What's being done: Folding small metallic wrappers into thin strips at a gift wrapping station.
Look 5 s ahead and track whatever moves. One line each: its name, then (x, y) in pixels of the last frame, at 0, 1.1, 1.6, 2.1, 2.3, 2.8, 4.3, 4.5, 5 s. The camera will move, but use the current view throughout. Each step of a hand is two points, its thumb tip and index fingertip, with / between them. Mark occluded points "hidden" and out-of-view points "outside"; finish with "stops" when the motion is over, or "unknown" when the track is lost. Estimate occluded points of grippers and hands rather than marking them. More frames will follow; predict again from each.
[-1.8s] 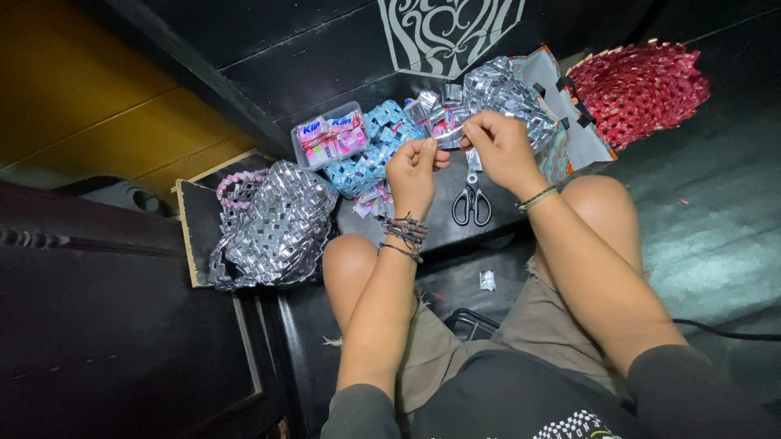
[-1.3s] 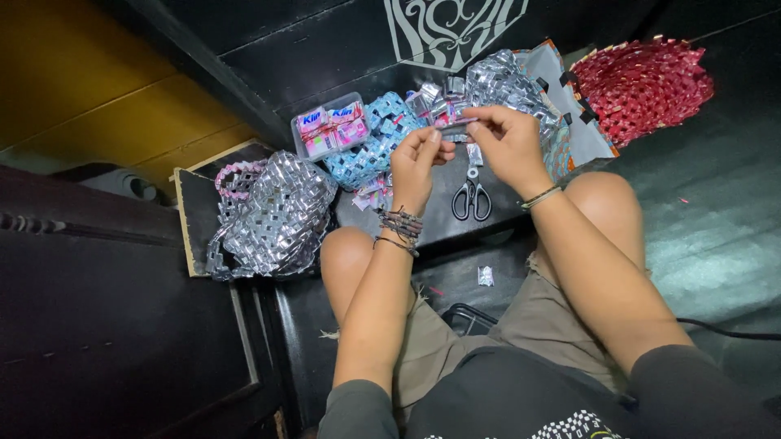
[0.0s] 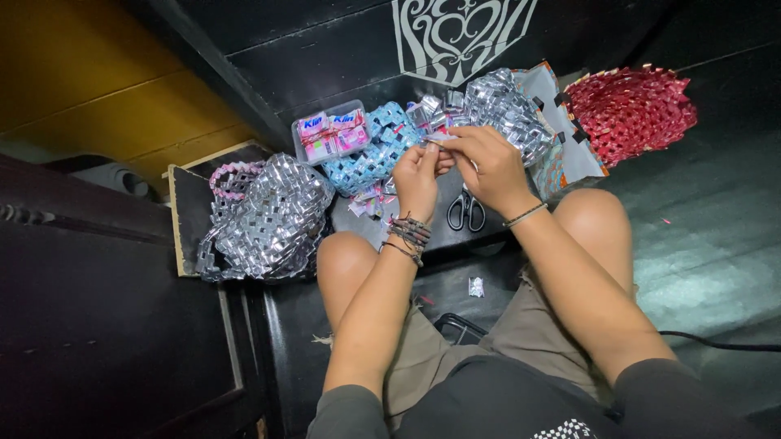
small silver foil wrapper: (439, 139) (451, 150) (442, 156) (458, 150) (463, 149) (464, 147) (472, 156) (474, 160) (470, 152)
left hand: (432, 145)/(440, 155) (446, 152)/(444, 136) (425, 147)/(430, 150) (437, 145)/(434, 153) (444, 142)/(442, 151) (449, 143)/(456, 140) (460, 162)/(466, 159) (464, 159)/(472, 156) (450, 156)/(455, 141)
right hand: (454, 147)/(441, 143) (463, 149)/(466, 157) (445, 171)/(450, 143) (477, 149)/(477, 137) (484, 143)/(481, 140) (484, 140)/(474, 138) (487, 149)/(481, 142) (483, 149)/(482, 138) (488, 148)/(488, 142)

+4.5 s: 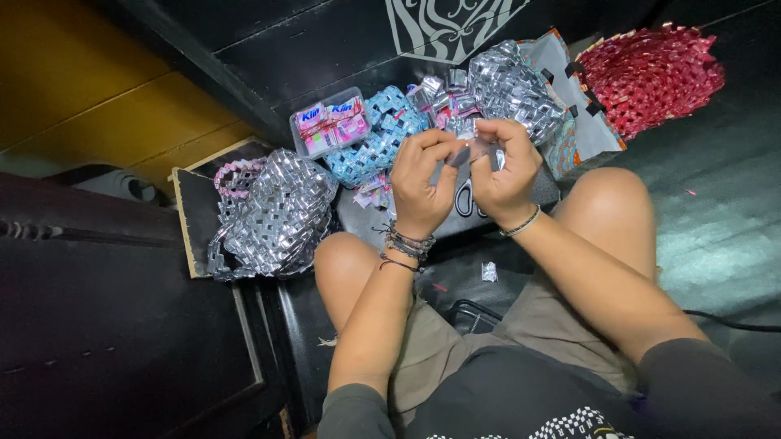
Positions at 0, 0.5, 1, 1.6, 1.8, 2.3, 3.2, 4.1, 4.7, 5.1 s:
small silver foil wrapper: (469, 149) (464, 141) (469, 150) (461, 164) (461, 168) (469, 185) (451, 154) (452, 141) stops
left hand: (457, 148)/(466, 144) (442, 146)/(447, 130) (456, 156)/(457, 149) (450, 177)/(442, 173) (450, 176)/(446, 176) (465, 196)/(448, 191) (442, 154)/(441, 165) (447, 142)/(448, 146) (436, 141)/(438, 140) (446, 143)/(447, 144)
right hand: (478, 136)/(476, 125) (483, 135)/(482, 129) (480, 147)/(486, 144) (475, 172)/(478, 157) (470, 174)/(475, 167) (494, 181)/(506, 199) (462, 154)/(460, 148) (461, 142)/(464, 139) (465, 135)/(460, 125) (458, 144)/(458, 138)

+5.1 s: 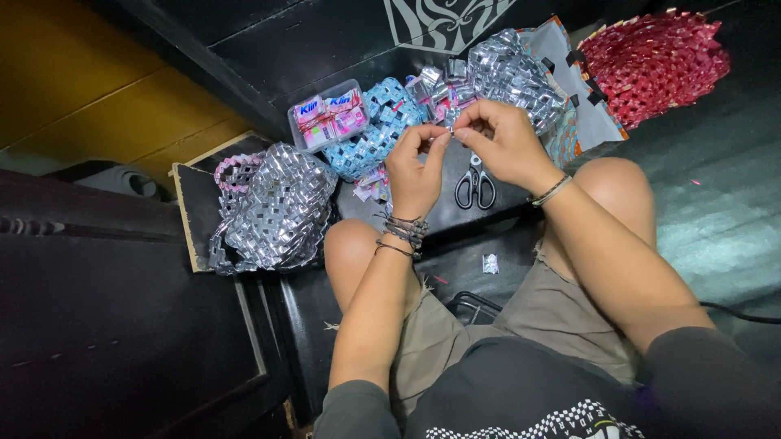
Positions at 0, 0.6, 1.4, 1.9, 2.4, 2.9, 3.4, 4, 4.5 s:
left hand: (446, 133)/(447, 133) (425, 131)/(426, 118) (442, 128)/(430, 104) (440, 136)/(448, 128) (435, 131)/(443, 129) (443, 132)/(446, 134) (435, 132)/(435, 115) (445, 130)/(447, 125) (434, 125)/(437, 120)
right hand: (459, 134)/(458, 127) (477, 110)/(470, 99) (468, 124)/(461, 111) (461, 132)/(459, 133) (467, 124)/(464, 125) (454, 136)/(454, 133) (468, 123)/(466, 114) (454, 125)/(453, 119) (461, 113)/(459, 110)

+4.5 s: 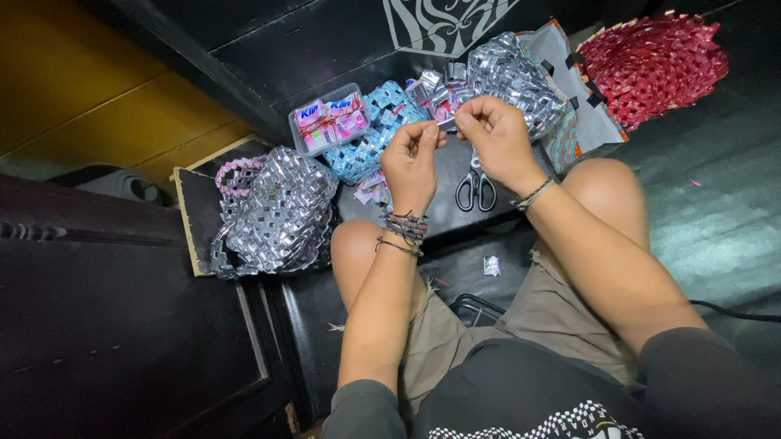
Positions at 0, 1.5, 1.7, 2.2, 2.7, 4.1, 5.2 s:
small silver foil wrapper: (445, 123) (435, 127) (438, 129) (433, 144) (426, 145) (454, 137) (442, 133)
left hand: (432, 128)/(435, 123) (429, 133)/(435, 136) (438, 136)/(441, 138) (421, 131)/(433, 135) (410, 128)/(422, 130) (457, 141)/(455, 127) (437, 139)/(439, 138)
right hand: (458, 117)/(456, 114) (445, 149)/(444, 151) (442, 145)/(439, 160) (435, 152)/(443, 174) (430, 153)/(440, 175) (474, 124)/(468, 144) (453, 128)/(454, 128)

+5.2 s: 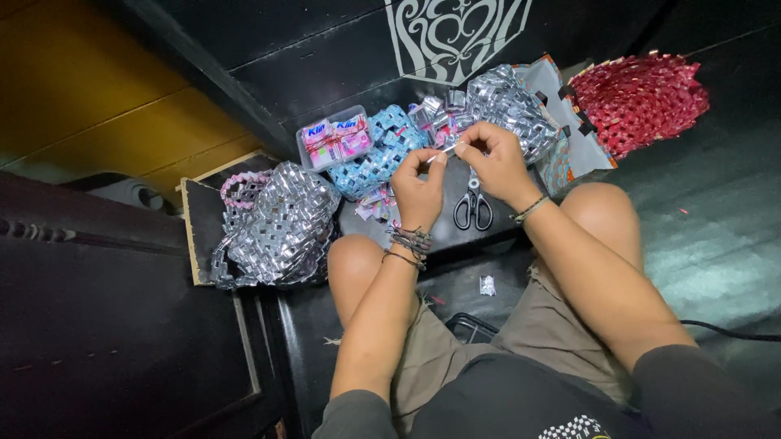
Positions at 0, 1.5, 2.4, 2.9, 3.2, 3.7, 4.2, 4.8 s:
small silver foil wrapper: (447, 151) (432, 151) (433, 156) (428, 164) (443, 151) (436, 147) (431, 148) (427, 152)
left hand: (442, 157)/(443, 156) (430, 149)/(445, 145) (423, 144)/(439, 142) (388, 143)/(411, 140) (424, 150)/(434, 130) (424, 146)/(428, 136) (425, 153)/(425, 145) (418, 152)/(419, 149)
right hand: (457, 147)/(458, 148) (440, 165)/(435, 151) (438, 167)/(439, 189) (443, 176)/(443, 196) (462, 156)/(459, 179) (454, 154)/(453, 155) (446, 159)/(440, 156) (443, 162)/(436, 159)

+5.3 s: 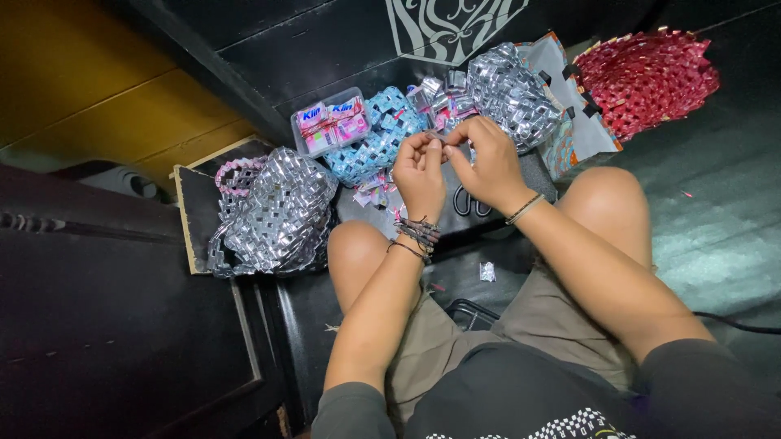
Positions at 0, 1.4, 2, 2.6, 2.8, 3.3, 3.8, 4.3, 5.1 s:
small silver foil wrapper: (442, 143) (445, 138) (455, 162) (443, 152) (444, 144) (449, 132) (448, 133) (444, 128) (517, 91)
left hand: (434, 140)/(431, 135) (446, 147)/(440, 128) (443, 169)/(441, 174) (431, 155)/(435, 158) (436, 150)/(436, 137) (443, 139)/(444, 136) (443, 136)/(445, 138) (431, 132)/(437, 133) (410, 148)/(411, 146)
right hand: (447, 146)/(452, 146) (452, 146)/(455, 146) (460, 164)/(474, 162) (456, 150)/(459, 156) (461, 144)/(463, 149) (460, 139)/(463, 122) (450, 138)/(452, 132) (457, 123)/(455, 127) (535, 89)/(538, 96)

